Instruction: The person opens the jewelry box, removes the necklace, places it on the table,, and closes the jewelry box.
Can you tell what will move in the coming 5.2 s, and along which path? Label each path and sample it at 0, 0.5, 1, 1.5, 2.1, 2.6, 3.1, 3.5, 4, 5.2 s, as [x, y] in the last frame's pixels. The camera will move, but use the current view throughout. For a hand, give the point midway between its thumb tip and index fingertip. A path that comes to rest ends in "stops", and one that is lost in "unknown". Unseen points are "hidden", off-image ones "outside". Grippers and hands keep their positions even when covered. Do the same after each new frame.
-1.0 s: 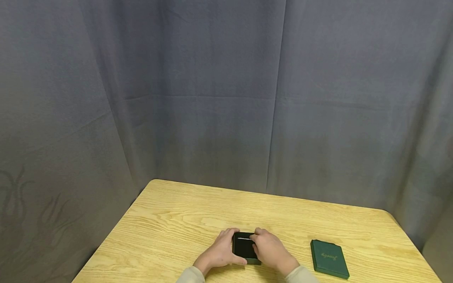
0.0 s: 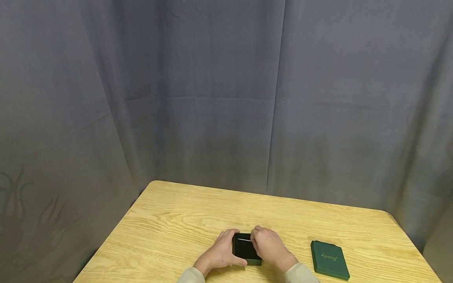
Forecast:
black velvet insert pad: [246, 248] [246, 248] [246, 248] [247, 248] [247, 247] [247, 247] [247, 246] [248, 244] [248, 243] [250, 239]
thin silver necklace: [246, 240] [246, 239] [247, 240] [247, 240] [247, 241] [247, 241] [247, 240] [248, 239] [248, 237] [250, 231]
right hand: [253, 236] [252, 234] [252, 230] [252, 229] [253, 230] [253, 230] [253, 229] [254, 228] [255, 227] [256, 221]

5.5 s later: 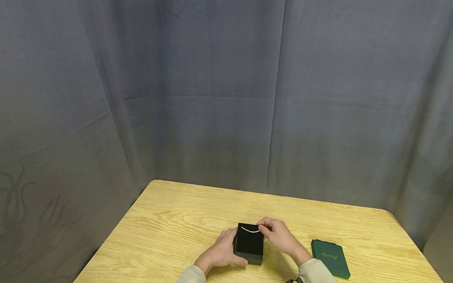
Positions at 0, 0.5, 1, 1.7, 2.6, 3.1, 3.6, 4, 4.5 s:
left hand: [246, 238] [245, 231] stops

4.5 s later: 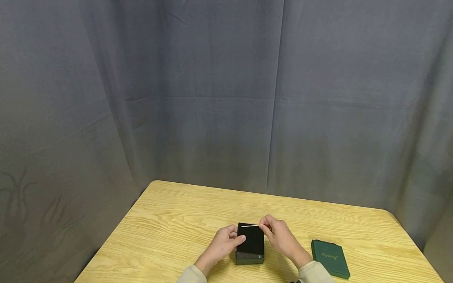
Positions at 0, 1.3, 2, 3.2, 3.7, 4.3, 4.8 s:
thin silver necklace: [252, 226] [254, 227] [256, 224] [263, 218] [267, 218] [272, 219] [276, 217]
right hand: [259, 222] [260, 222] [260, 218] [275, 208] [282, 207] [290, 207] [296, 205]

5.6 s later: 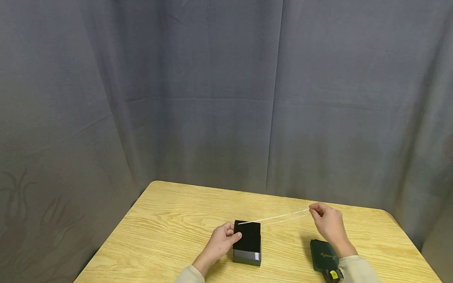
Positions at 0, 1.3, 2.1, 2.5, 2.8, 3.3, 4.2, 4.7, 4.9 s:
thin silver necklace: [277, 218] [278, 216] [280, 217] [280, 218] [282, 218] [326, 222] [301, 225] [291, 230] [287, 230]
right hand: [306, 205] [306, 202] [309, 203] [309, 204] [310, 204] [321, 201] [297, 212] [287, 214] [284, 216]

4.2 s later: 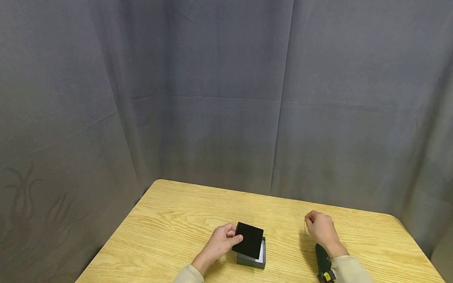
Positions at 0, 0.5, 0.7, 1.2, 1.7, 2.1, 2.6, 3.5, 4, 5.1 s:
thin silver necklace: [306, 229] [296, 233] [292, 233] hidden hidden hidden hidden [308, 238] stops
right hand: [302, 215] [291, 217] [288, 218] [284, 223] [281, 225] [278, 226] [274, 222] [264, 223] stops

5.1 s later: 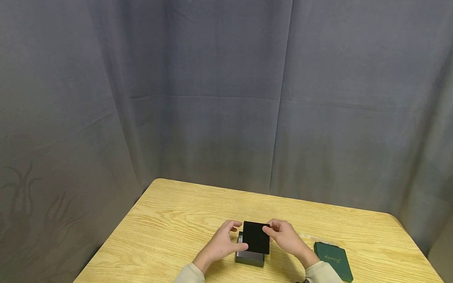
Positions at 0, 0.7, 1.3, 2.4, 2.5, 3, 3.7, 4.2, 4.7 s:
black velvet insert pad: [256, 237] [258, 239] [258, 240] [259, 241] [259, 241] [258, 242] [254, 245] stops
left hand: [245, 228] [244, 237] stops

